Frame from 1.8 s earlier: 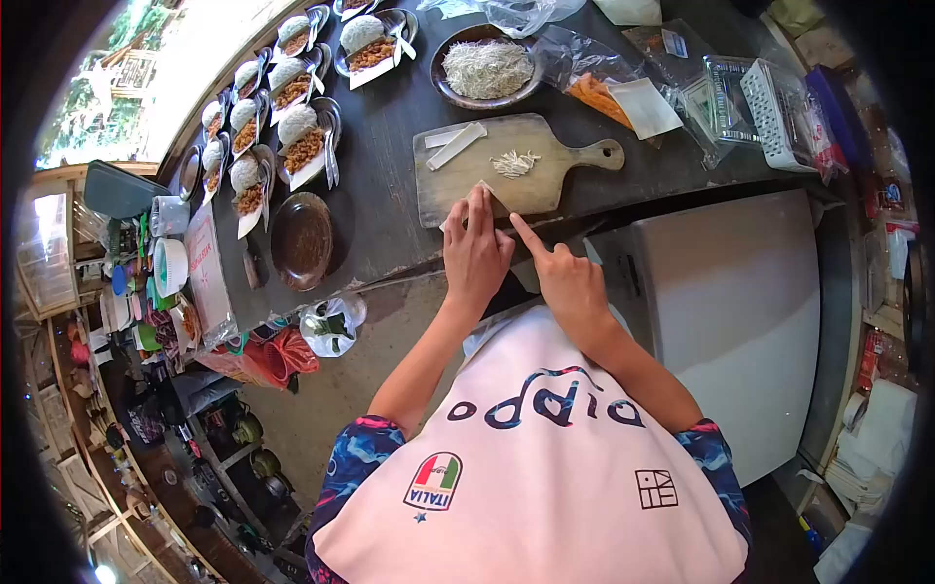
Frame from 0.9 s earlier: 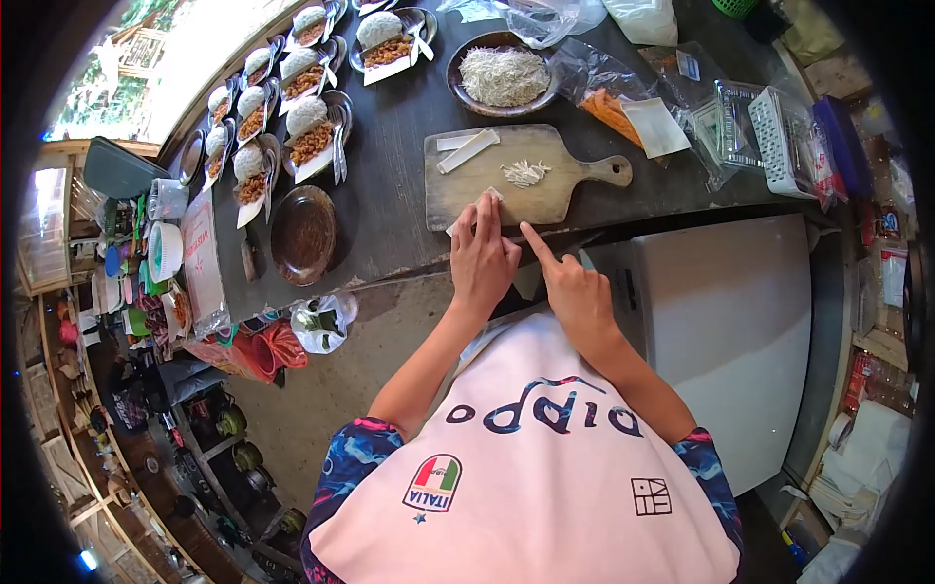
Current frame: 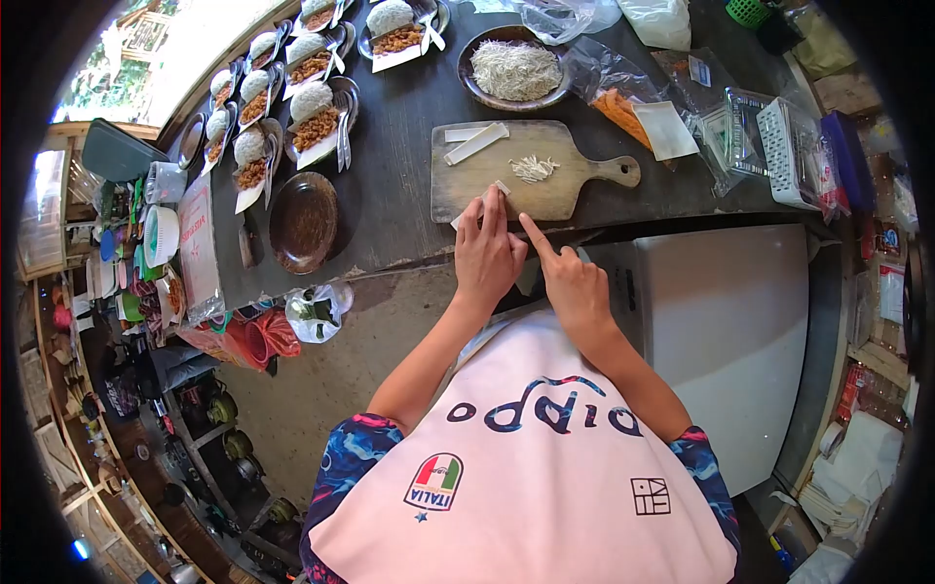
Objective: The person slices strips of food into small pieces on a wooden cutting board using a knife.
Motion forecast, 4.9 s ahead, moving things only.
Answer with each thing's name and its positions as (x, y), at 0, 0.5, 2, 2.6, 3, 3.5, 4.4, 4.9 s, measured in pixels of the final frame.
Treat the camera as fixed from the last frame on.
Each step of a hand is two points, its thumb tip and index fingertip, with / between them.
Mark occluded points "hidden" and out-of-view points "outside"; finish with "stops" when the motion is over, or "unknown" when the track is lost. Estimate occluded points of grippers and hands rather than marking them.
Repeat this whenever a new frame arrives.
kitchen knife: (520, 216) (521, 216) (517, 215) (508, 202) (508, 203) (513, 211) (506, 205) (512, 212)
right hand: (560, 265)/(527, 216) (562, 265)/(527, 216) (552, 263)/(522, 217) (542, 248)/(512, 203) (540, 247)/(511, 202) (549, 260)/(519, 214) (543, 251)/(511, 206) (548, 261)/(519, 213)

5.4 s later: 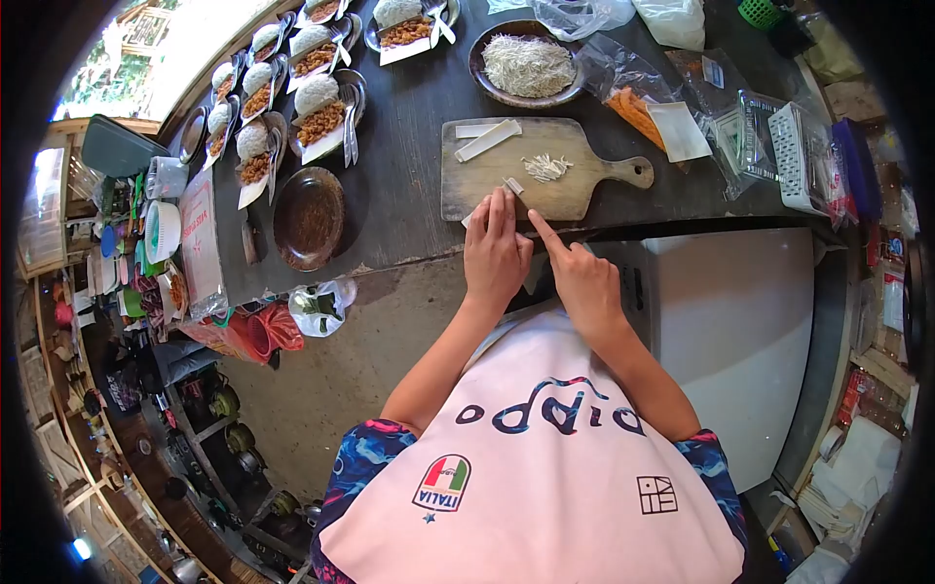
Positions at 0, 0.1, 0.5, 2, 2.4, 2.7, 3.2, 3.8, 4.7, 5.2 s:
right hand: (567, 258)/(535, 212) (567, 257)/(534, 211) (554, 244)/(537, 205) (557, 256)/(523, 208) stops

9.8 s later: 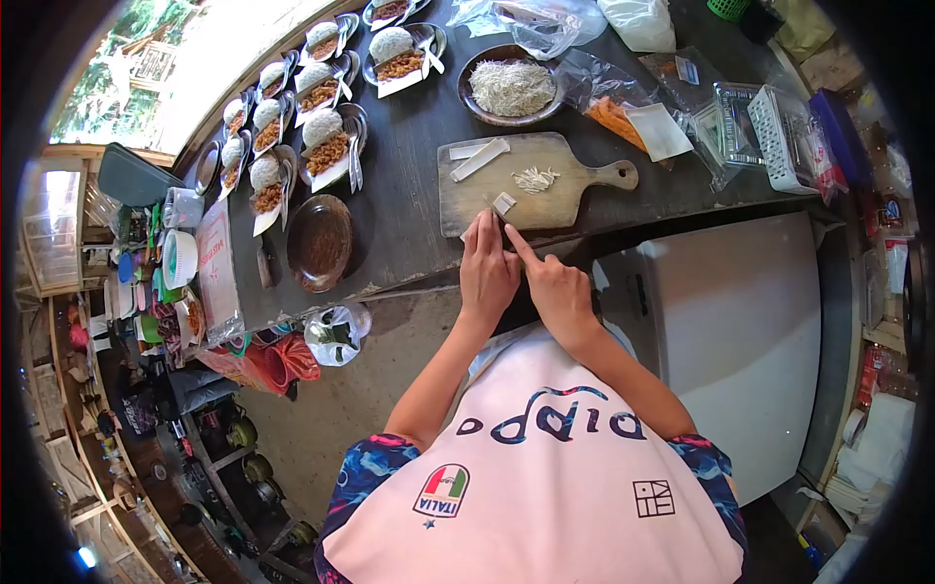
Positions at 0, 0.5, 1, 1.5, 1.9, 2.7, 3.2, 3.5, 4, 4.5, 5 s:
kitchen knife: (505, 223) (526, 210) (538, 222) (532, 266) (526, 270) (527, 239) (531, 250) (532, 246) stops
white food strip: (475, 228) (485, 219) (471, 202) (494, 215) stops
bunch of thin white food slivers: (503, 203) (513, 189) (527, 184) stops
left hand: (504, 252)/(492, 218) (480, 243)/(485, 215) (468, 219)/(474, 199) (493, 239)/(504, 206) (498, 248)/(501, 209) stops
right hand: (536, 269)/(512, 227) (533, 243)/(531, 206) (539, 238)/(556, 225) (534, 259)/(536, 278) (530, 264)/(534, 281) (521, 243)/(533, 253) (527, 260)/(540, 273) (527, 259)/(538, 272) (523, 252)/(535, 263) (523, 256)/(535, 270) (525, 259)/(535, 272)

